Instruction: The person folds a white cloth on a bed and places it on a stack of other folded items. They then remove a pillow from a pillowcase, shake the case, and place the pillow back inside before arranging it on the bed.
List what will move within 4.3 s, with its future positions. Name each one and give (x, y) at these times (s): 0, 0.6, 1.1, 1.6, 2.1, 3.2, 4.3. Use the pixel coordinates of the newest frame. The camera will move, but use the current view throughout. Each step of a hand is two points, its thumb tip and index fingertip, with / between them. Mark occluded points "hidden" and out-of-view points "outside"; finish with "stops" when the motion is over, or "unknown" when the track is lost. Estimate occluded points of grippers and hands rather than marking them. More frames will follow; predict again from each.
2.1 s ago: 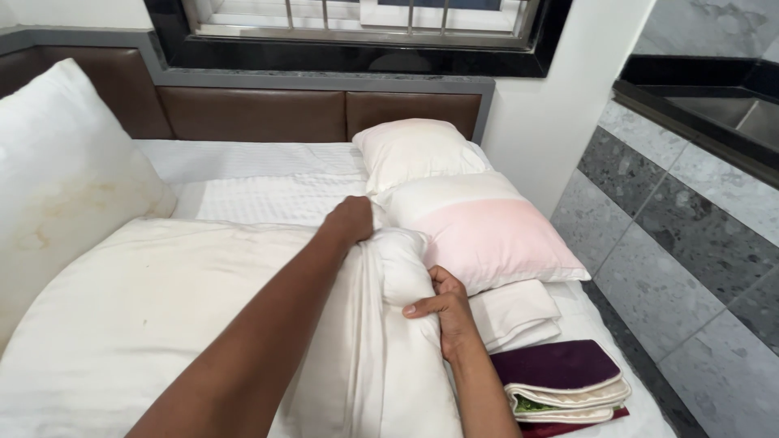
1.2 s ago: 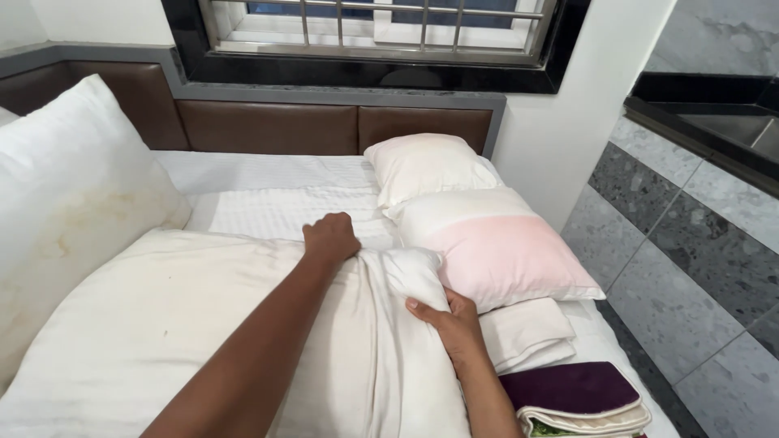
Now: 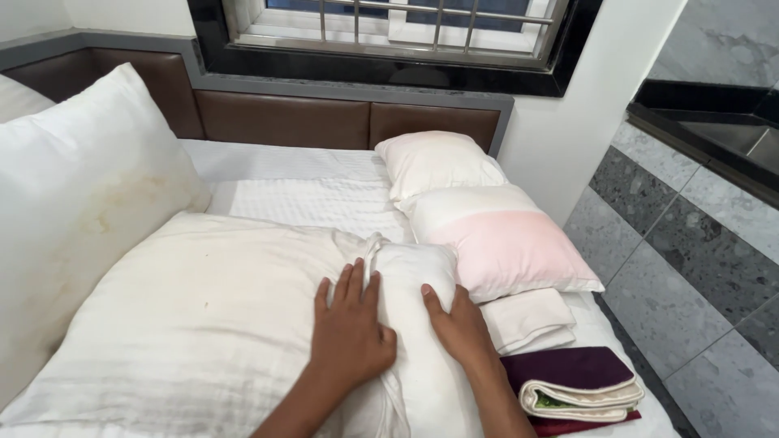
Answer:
cream striped pillowcase: (225, 316) (220, 314) (217, 316) (218, 313) (212, 308) (215, 306) (211, 299)
white pillow with faint yellowing: (416, 335) (410, 327) (406, 327) (407, 328) (404, 315) (396, 317) (387, 320)
left hand: (385, 332)/(371, 273) (354, 328)/(378, 287) (386, 415)/(361, 325) (355, 399)/(367, 316) (328, 375)/(360, 305) (330, 388)/(320, 323) (281, 372)/(316, 316)
right hand: (424, 289)/(449, 292) outside/(372, 323) (399, 423)/(377, 316) (396, 399)/(378, 310) (407, 363)/(376, 309) (377, 374)/(338, 325) (369, 376)/(344, 318)

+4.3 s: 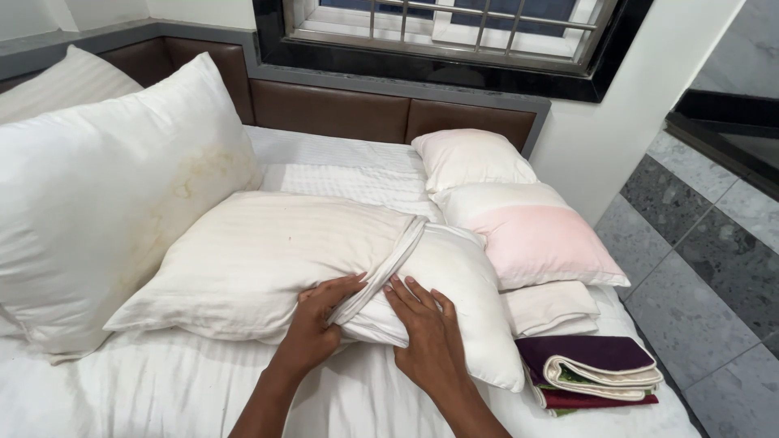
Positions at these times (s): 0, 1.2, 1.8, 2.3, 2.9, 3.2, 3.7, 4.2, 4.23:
cream striped pillowcase: (274, 262) (253, 265) (254, 265) (251, 260) (251, 264) (250, 262) (251, 262) (245, 269) (244, 270)
white pillow with faint yellowing: (428, 294) (415, 310) (414, 305) (407, 299) (409, 305) stops
left hand: (330, 333)/(364, 286) (332, 291)/(325, 282) (364, 271)/(357, 249) (349, 252)/(338, 244) (360, 258)/(357, 233) (343, 256)/(349, 219) (347, 272)/(395, 253) (392, 238)/(396, 233) (395, 235)/(398, 230)
right hand: (409, 344)/(389, 289) (403, 309)/(415, 273) (408, 279)/(409, 259) (410, 259)/(418, 243) (421, 261)/(418, 260) (418, 261)/(416, 258) (403, 269)/(412, 246) stops

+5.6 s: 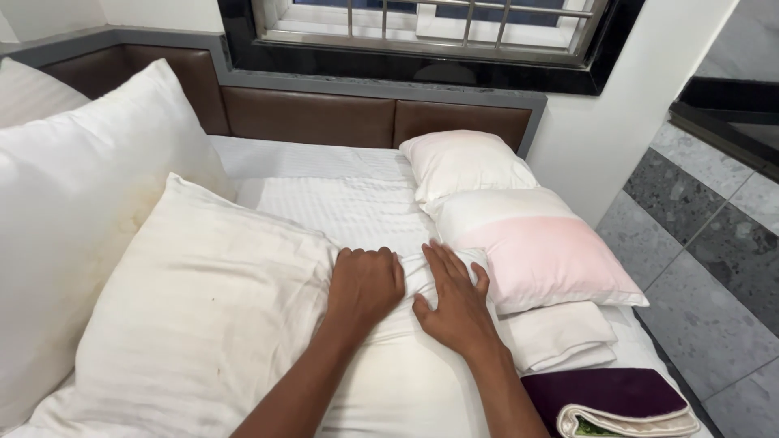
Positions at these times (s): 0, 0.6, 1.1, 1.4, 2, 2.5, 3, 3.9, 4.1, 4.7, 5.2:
cream striped pillowcase: (201, 316) (202, 313) (196, 306) (194, 307) (189, 306) (186, 309) (185, 312) (174, 323) (176, 327) (184, 327) (185, 322)
white pillow with faint yellowing: (408, 359) (407, 359) (406, 354) (408, 355) (398, 344) (395, 344) (396, 344) (384, 356) (387, 358) (392, 358) (394, 344)
left hand: (396, 259)/(385, 275) (388, 267)/(373, 255) (332, 250)/(331, 247) (349, 254)/(343, 260) (331, 263)/(332, 245) (319, 278)/(334, 246) (314, 286)/(323, 244) (282, 326)/(299, 267) (304, 355)/(277, 267) (287, 345)/(291, 278) (319, 368)/(286, 275)
right hand: (419, 298)/(428, 248) (408, 303)/(424, 290) (408, 297)/(428, 286) (412, 291)/(432, 276) (412, 286)/(431, 267) (327, 336)/(333, 291) (334, 328)/(339, 285) (313, 380)/(324, 320) (309, 392)/(325, 306) outside/(300, 345) (343, 385)/(326, 322)

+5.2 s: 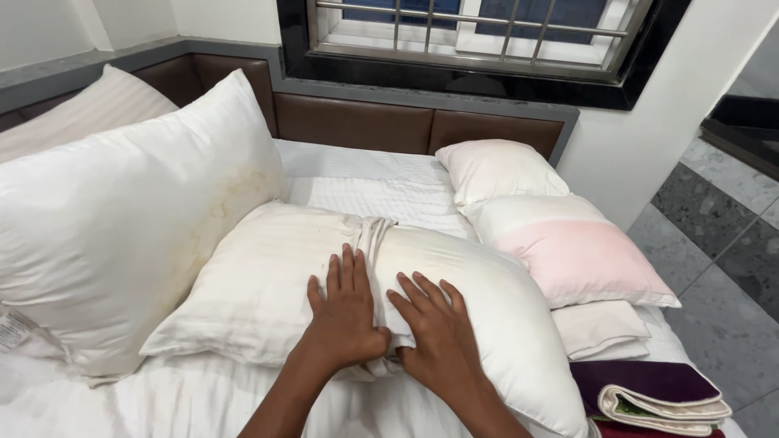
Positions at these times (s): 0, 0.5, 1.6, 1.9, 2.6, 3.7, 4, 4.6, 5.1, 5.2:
cream striped pillowcase: (274, 286) (273, 284) (285, 271) (290, 262) (293, 261) (288, 260) (290, 259) (293, 257) (267, 263) (266, 262)
white pillow with faint yellowing: (448, 316) (449, 316) (448, 312) (448, 308) (446, 308) (429, 312) (430, 312) (423, 317) stops
left hand: (382, 333)/(354, 253) (357, 332)/(366, 262) (357, 334)/(291, 293) (347, 346)/(301, 281) (336, 338)/(304, 277) (314, 321)/(239, 275) (311, 317)/(239, 274) (279, 312)/(264, 276) (313, 320)/(284, 258) (306, 309)/(298, 263)
right hand: (402, 349)/(390, 294) (405, 338)/(393, 288) (372, 354)/(368, 304) (373, 338)/(367, 298) (364, 344)/(368, 291) (334, 340)/(346, 297) (325, 335)/(327, 288) (343, 333)/(326, 298) (328, 339)/(325, 304) (331, 327)/(331, 299)

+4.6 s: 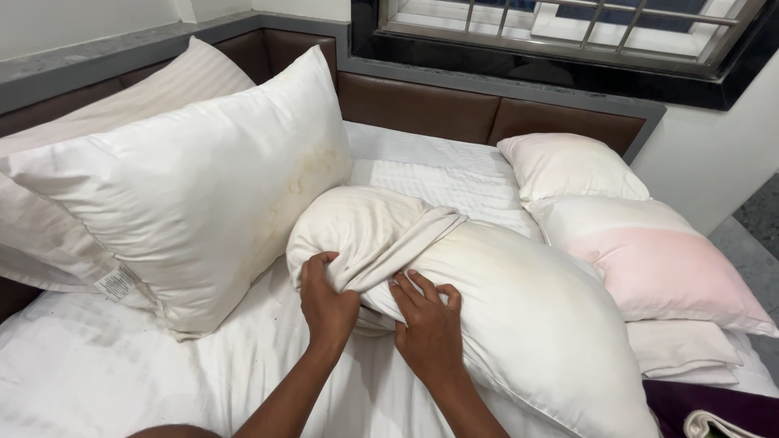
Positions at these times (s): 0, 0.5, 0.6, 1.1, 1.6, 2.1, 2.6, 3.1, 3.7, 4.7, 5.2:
cream striped pillowcase: (363, 241) (341, 245) (339, 243) (337, 242) (324, 253) (318, 257) (317, 262) (318, 260) (323, 256) (317, 257) (320, 263)
white pillow with faint yellowing: (493, 316) (493, 316) (493, 315) (484, 318) (480, 318) (477, 315) (473, 316) (478, 322) (486, 320) (479, 322) (487, 334)
left hand: (346, 293)/(334, 256) (381, 305)/(357, 241) (374, 294)/(370, 247) (379, 279)/(375, 240) (405, 258)/(400, 227) (371, 247)/(376, 229) (398, 254)/(391, 228) (398, 248)/(384, 253) (418, 250)/(424, 222) (408, 244)/(402, 223) (452, 247)/(407, 235)
right hand: (407, 322)/(394, 285) (396, 327)/(394, 292) (400, 316)/(401, 287) (417, 302)/(443, 259) (416, 305)/(429, 296) (429, 281)/(432, 271) (413, 268)/(443, 245) (430, 271)/(434, 273) (427, 291)/(427, 296) (436, 257)/(466, 246) (437, 279)/(467, 271)

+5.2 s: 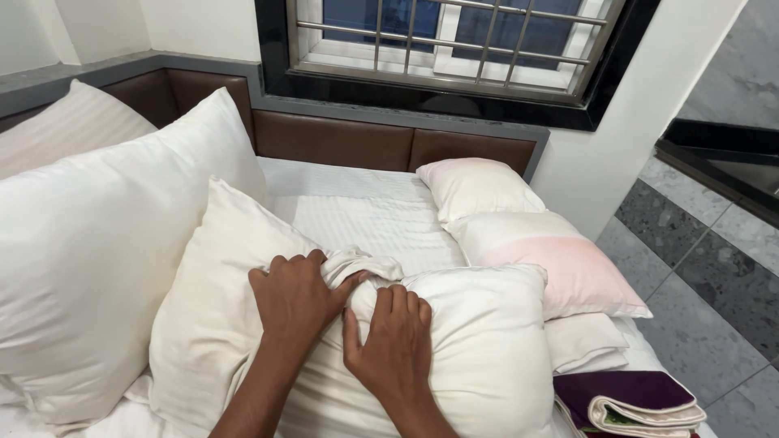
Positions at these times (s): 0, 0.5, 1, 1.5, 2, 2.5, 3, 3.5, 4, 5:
cream striped pillowcase: (225, 314) (215, 310) (217, 308) (202, 312) (204, 310) (196, 311) (191, 309) (192, 311) (199, 307) (220, 307)
white pillow with faint yellowing: (402, 359) (404, 354) (403, 355) (398, 356) (393, 355) (385, 358) (384, 355) (384, 352) (387, 350) (386, 343)
left hand: (363, 278)/(320, 271) (312, 258)/(295, 280) (349, 287)/(358, 280) (296, 255)/(294, 257) (310, 259)/(298, 253) (308, 262)/(299, 254) (299, 256)/(284, 240) (289, 256)/(285, 244) (282, 257)/(286, 236) (297, 302)/(301, 248)
right hand: (349, 312)/(378, 300) (339, 320)/(365, 326) (343, 329)/(365, 326) (334, 324)/(362, 331) (364, 287)/(378, 295) (357, 294)/(354, 270) (346, 286)/(354, 294) (311, 340)/(355, 297) (333, 318)/(363, 286) (306, 366)/(331, 286)

